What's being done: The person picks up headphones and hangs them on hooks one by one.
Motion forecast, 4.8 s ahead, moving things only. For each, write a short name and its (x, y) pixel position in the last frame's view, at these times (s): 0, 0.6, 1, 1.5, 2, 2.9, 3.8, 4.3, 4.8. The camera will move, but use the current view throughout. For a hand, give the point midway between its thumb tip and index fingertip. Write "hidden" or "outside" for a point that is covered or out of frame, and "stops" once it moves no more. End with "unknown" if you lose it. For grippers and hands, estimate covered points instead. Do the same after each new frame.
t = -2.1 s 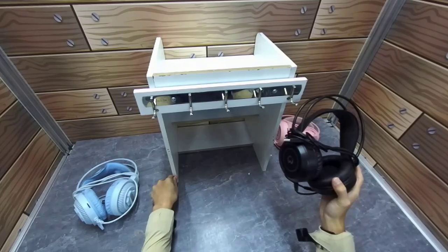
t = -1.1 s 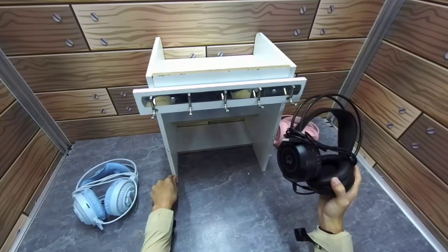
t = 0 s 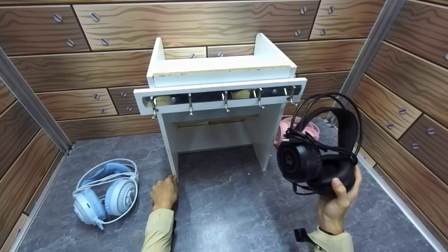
black headphones: (320, 149) (318, 149) (316, 148) (315, 148) (312, 149) (306, 151) (301, 152) (293, 153) (291, 150)

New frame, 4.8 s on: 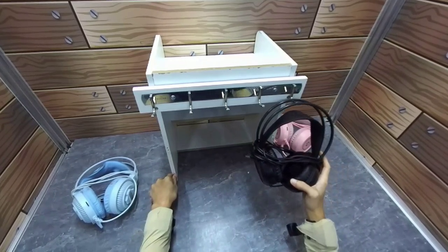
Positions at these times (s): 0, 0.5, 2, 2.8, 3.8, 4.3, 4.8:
black headphones: (291, 148) (285, 144) (286, 140) stops
right hand: (310, 168) (296, 163) (302, 155) (326, 147) (316, 148) (312, 154) (311, 158)

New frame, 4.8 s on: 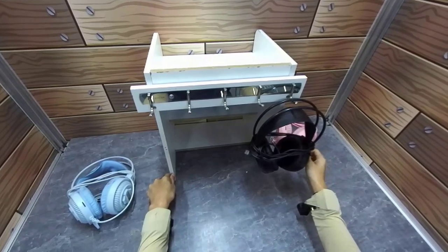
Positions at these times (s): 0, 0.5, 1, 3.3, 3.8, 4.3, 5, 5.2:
right hand: (310, 158) (311, 157) (309, 159) (301, 168) unknown

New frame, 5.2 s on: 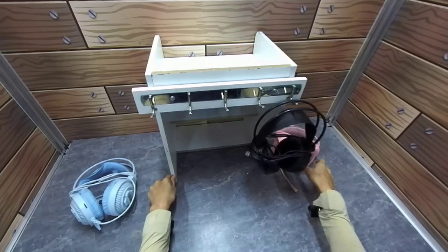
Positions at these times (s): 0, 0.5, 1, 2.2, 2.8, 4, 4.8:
right hand: (314, 167) (318, 162) (319, 159) stops

